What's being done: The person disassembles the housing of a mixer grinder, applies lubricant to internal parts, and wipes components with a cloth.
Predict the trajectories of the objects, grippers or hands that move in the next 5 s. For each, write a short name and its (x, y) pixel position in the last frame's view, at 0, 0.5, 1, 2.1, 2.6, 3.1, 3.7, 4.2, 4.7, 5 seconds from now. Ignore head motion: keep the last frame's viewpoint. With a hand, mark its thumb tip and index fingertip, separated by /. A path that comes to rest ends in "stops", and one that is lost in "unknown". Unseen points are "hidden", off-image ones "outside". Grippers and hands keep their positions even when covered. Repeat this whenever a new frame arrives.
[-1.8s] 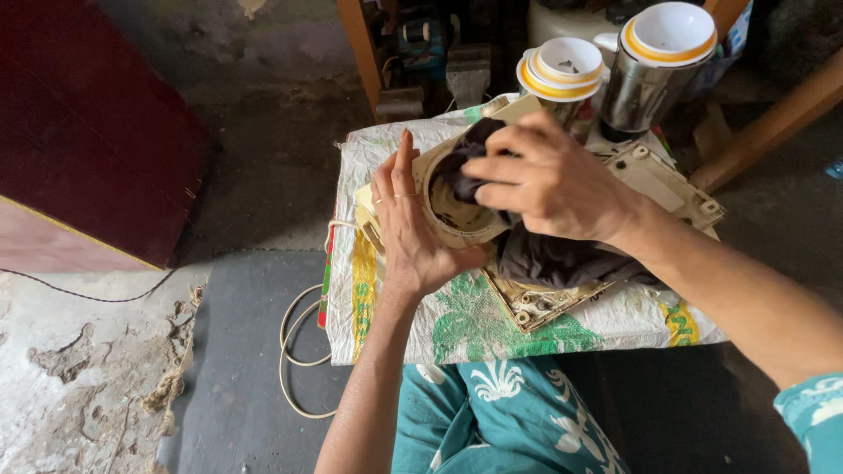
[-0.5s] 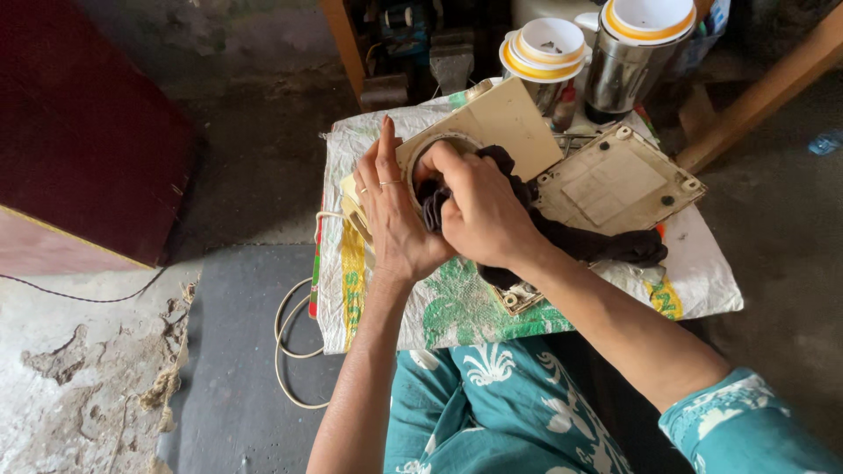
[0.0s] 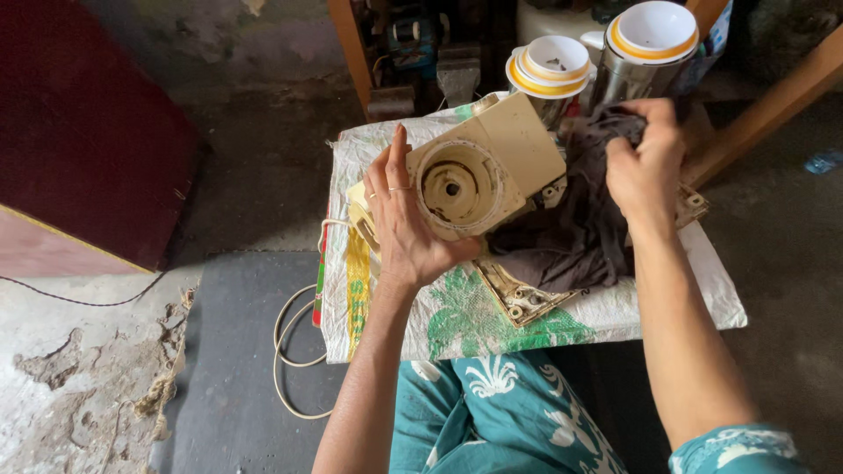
cream mixer grinder housing: (468, 171) (462, 164) (458, 157) (456, 166) (454, 177) (440, 184) (444, 171) stops
dark brown cloth: (577, 217) (495, 246) (557, 238) (516, 252) (571, 193) (535, 250) (491, 261) (424, 236) (426, 273) (500, 278)
cream plastic base plate: (573, 257) (573, 257) (573, 257) (573, 257) (573, 257) (573, 257) (573, 257) (573, 257) (573, 257) (575, 233)
left hand: (468, 232)/(395, 123) (475, 219)/(395, 125) (470, 211)/(393, 128) (473, 238)/(395, 131) (449, 216)/(374, 115) (415, 169)/(341, 96) (433, 236)/(434, 234) (312, 195)/(313, 193) (337, 193)/(330, 205) (477, 254)/(438, 227)
right hand: (622, 124)/(636, 92) (459, 212)/(444, 164) (448, 191)/(462, 162) (485, 171)/(490, 145) (632, 136)/(638, 108) (552, 217)/(542, 207) (491, 240)/(504, 218) (587, 222)/(587, 212) (519, 247)/(520, 237) (650, 199)/(686, 188)

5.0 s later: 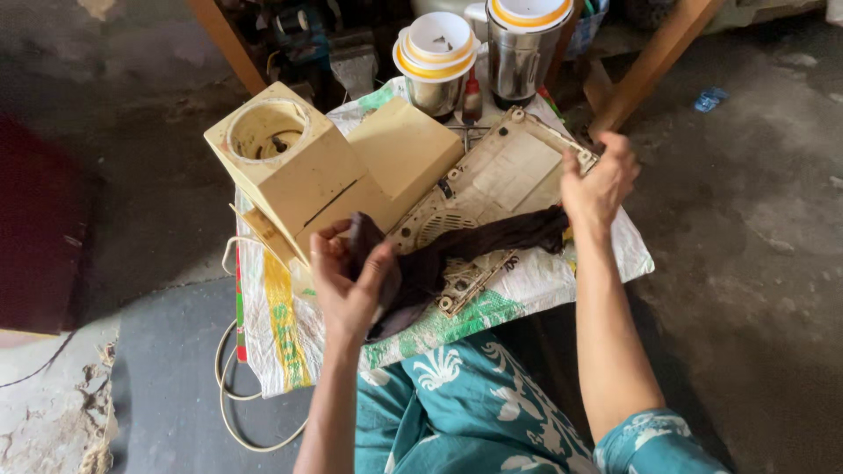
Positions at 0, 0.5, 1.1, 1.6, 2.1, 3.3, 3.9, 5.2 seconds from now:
dark brown cloth: (424, 263) (397, 279) (403, 275) (437, 273) (405, 273) (425, 266) (425, 249) (414, 253)
cream plastic base plate: (490, 204) (497, 218) (501, 214) (503, 222) stops
green-handled screwdriver: hidden hidden hidden hidden (506, 71) (480, 211) hidden (494, 237)
left hand: (396, 244)/(352, 223) (463, 309)/(454, 262) (463, 305)/(465, 266) (399, 282)/(403, 246) (350, 213)/(357, 207) (438, 209)/(433, 199) (422, 216)/(396, 203) (376, 185)/(373, 217)
right hand: (560, 156)/(590, 140) (610, 184)/(612, 177) (583, 160)/(599, 164) (508, 157)/(507, 151) (526, 35)/(521, 38) (459, 207)/(454, 205) (442, 223)/(446, 220) (493, 239)/(503, 246)

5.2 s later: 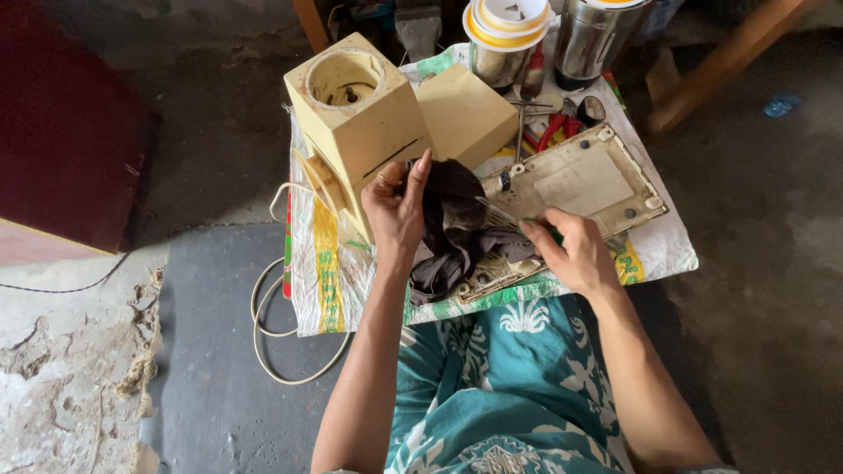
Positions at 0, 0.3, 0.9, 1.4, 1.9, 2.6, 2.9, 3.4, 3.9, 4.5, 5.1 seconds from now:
dark brown cloth: (450, 230) (438, 244) (447, 244) (454, 245) (448, 237) (461, 225) (463, 232) stops
green-handled screwdriver: (529, 225) (551, 222) (515, 199) (505, 221) (489, 227) (496, 204) (495, 214) (510, 229) (522, 240) (539, 236) (507, 238)
left hand: (422, 160)/(415, 191) (425, 149)/(416, 182) (451, 170)/(451, 153) (468, 191)/(461, 184) (456, 187)/(453, 170) (460, 174)/(458, 159) (476, 172)/(471, 165) (476, 173)/(471, 162) (470, 172)/(463, 170) (470, 169)/(456, 185) (472, 168)/(469, 136)
right hand: (528, 226)/(536, 235) (549, 223)/(567, 223) (515, 207)/(528, 203) (506, 229)/(513, 229) (495, 224)/(489, 237) (487, 214)/(496, 196) (476, 224)/(485, 198) (476, 199)/(479, 205) (478, 195)/(477, 180) (486, 199)/(492, 178) (493, 194)/(478, 176)

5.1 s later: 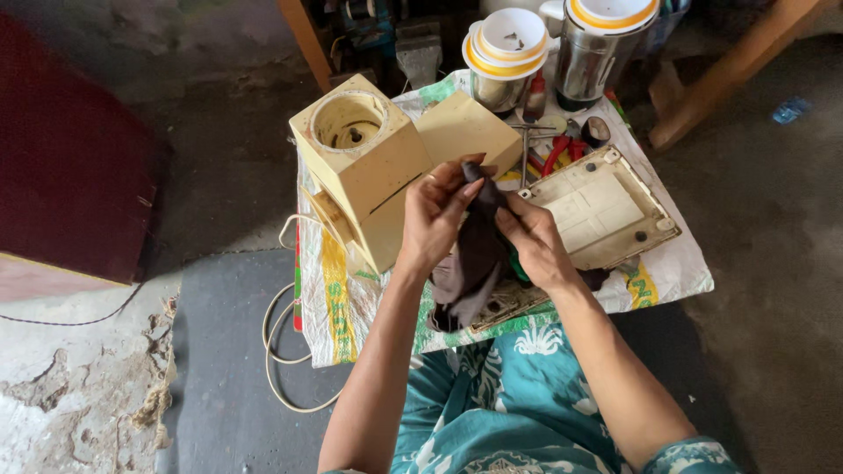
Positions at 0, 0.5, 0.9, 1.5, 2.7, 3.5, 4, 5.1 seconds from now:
cream mixer grinder housing: (393, 158) (385, 162) (425, 153) (423, 152) (429, 145) (425, 147) (422, 151) (418, 153)
dark brown cloth: (472, 253) (494, 238) (509, 236) (485, 258) (471, 241) (434, 161) (466, 253) (456, 227)
green-handled screwdriver: (514, 253) (554, 202) (588, 159) (547, 203) (553, 188) (540, 207) (539, 204) (552, 169)
left hand: (477, 184)/(473, 152) (382, 181)/(275, 82) (439, 220)/(342, 131) (439, 228)/(357, 138) (446, 226)/(361, 137) (441, 230)/(360, 136) (437, 226)/(347, 135) (441, 235)/(357, 149)
right hand: (498, 209)/(483, 190) (491, 173)/(488, 138) (493, 166)/(462, 154) (462, 195)/(464, 176) (469, 190)/(469, 170) (462, 198)/(451, 174) (459, 188)/(445, 158) (483, 213)/(490, 207)

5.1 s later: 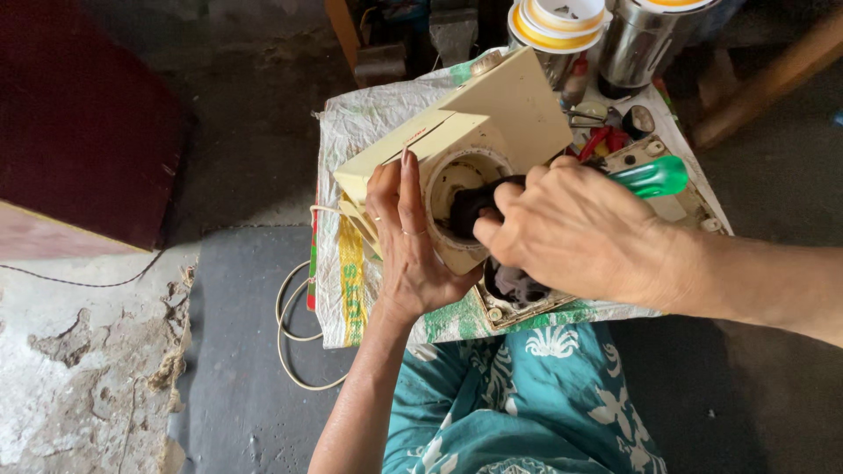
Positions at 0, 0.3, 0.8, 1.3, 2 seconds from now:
dark brown cloth: (494, 237) (486, 213) (498, 248) (518, 262) (494, 233)
green-handled screwdriver: (609, 184) (593, 212) (602, 180) (599, 176) (617, 185)
left hand: (478, 244)/(401, 149) (479, 233)/(398, 145) (486, 245)/(405, 156) (492, 240)/(406, 154) (496, 239)/(412, 146)
right hand: (526, 225)/(533, 219) (479, 197)/(467, 179) (494, 211)/(499, 209) (497, 201)/(496, 199) (522, 223)/(523, 210)

